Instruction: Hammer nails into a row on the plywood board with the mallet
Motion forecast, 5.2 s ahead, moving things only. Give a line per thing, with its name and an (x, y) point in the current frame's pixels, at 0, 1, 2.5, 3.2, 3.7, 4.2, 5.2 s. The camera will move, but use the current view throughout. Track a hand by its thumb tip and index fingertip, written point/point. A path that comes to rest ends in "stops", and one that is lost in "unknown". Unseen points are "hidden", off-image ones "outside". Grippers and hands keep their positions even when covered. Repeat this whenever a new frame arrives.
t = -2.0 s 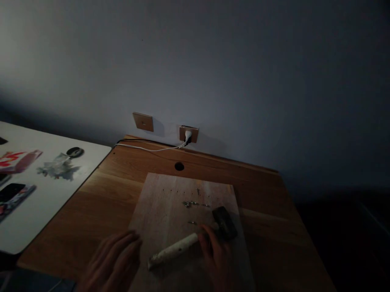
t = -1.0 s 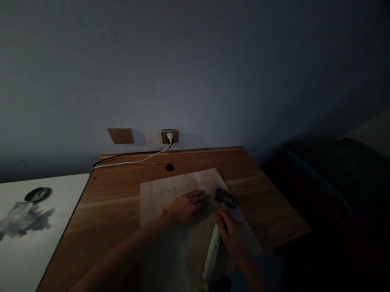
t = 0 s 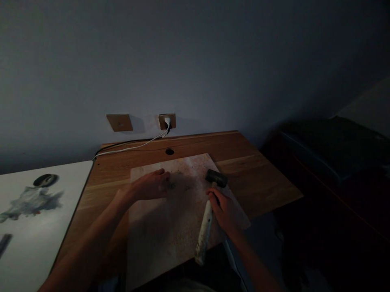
mallet with black head and pale handle: (210, 206) (211, 206) (212, 207) (212, 207) (214, 208) (230, 209) (223, 197)
small metal nail: hidden hidden hidden (192, 168) (199, 163) stops
left hand: (165, 192)/(167, 184) (182, 196)/(184, 185) (181, 185)/(184, 187) (196, 171)/(199, 171) (196, 165)/(200, 163) (198, 165)/(201, 164) (195, 166)/(200, 163)
right hand: (211, 193)/(204, 193) (212, 193)/(205, 195) (212, 192)/(204, 193) (213, 192)/(205, 192) (215, 193)/(206, 192) (223, 194)/(219, 194) (217, 191)/(216, 180)

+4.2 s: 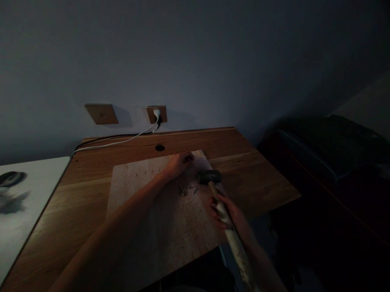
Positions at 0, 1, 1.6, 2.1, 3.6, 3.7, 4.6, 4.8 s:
mallet with black head and pale handle: (222, 211) (215, 197) (218, 193) (213, 184) stops
right hand: (214, 194)/(211, 194) (208, 191)/(209, 179) (210, 191)/(212, 180) (204, 184)/(207, 172) (207, 184)/(211, 175) (206, 184)/(210, 175) stops

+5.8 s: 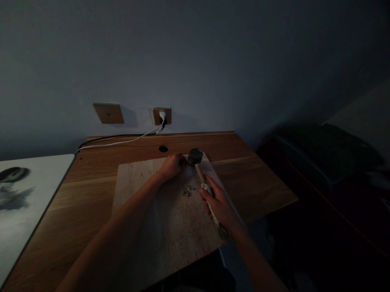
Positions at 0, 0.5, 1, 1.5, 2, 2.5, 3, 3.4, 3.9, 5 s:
mallet with black head and pale handle: (205, 186) (203, 187) (211, 190) (212, 191) (212, 191) (210, 192) (199, 189) (198, 190) (198, 191) (208, 193)
small metal nail: hidden hidden hidden (194, 167) (181, 163) (180, 164) (179, 164) (179, 164) (179, 164) hidden
left hand: (184, 166)/(187, 166) (181, 168)/(186, 166) (192, 183)/(195, 175) (186, 178)/(191, 177) (176, 168)/(181, 166) (176, 168)/(181, 166) (177, 168)/(180, 167) (175, 169)/(179, 168) (175, 169)/(179, 168) (163, 166)/(169, 168)
right hand: (200, 188)/(199, 175) (198, 190)/(198, 177) (206, 193)/(209, 181) (207, 192)/(208, 182) (206, 192)/(206, 182) (204, 193)/(206, 182) (194, 191)/(194, 178) (192, 192)/(192, 179) (191, 193)/(191, 180) (203, 194)/(203, 183)

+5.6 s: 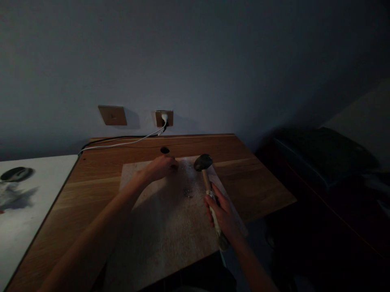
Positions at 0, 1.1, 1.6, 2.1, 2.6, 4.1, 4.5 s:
mallet with black head and pale handle: (209, 193) (193, 191) (193, 192) (206, 192) (204, 193) (203, 193) (194, 191)
left hand: (171, 170)/(175, 173) (171, 170)/(175, 169) (171, 171)/(173, 170) (188, 190)/(186, 192) (182, 192)/(185, 194) (165, 171)/(168, 170) (164, 172)/(165, 170)
right hand: (204, 194)/(205, 183) (188, 193)/(186, 180) (187, 196)/(187, 181) (199, 194)/(201, 182) (200, 195)/(201, 183) (200, 195)/(200, 182) (189, 194)/(187, 180)

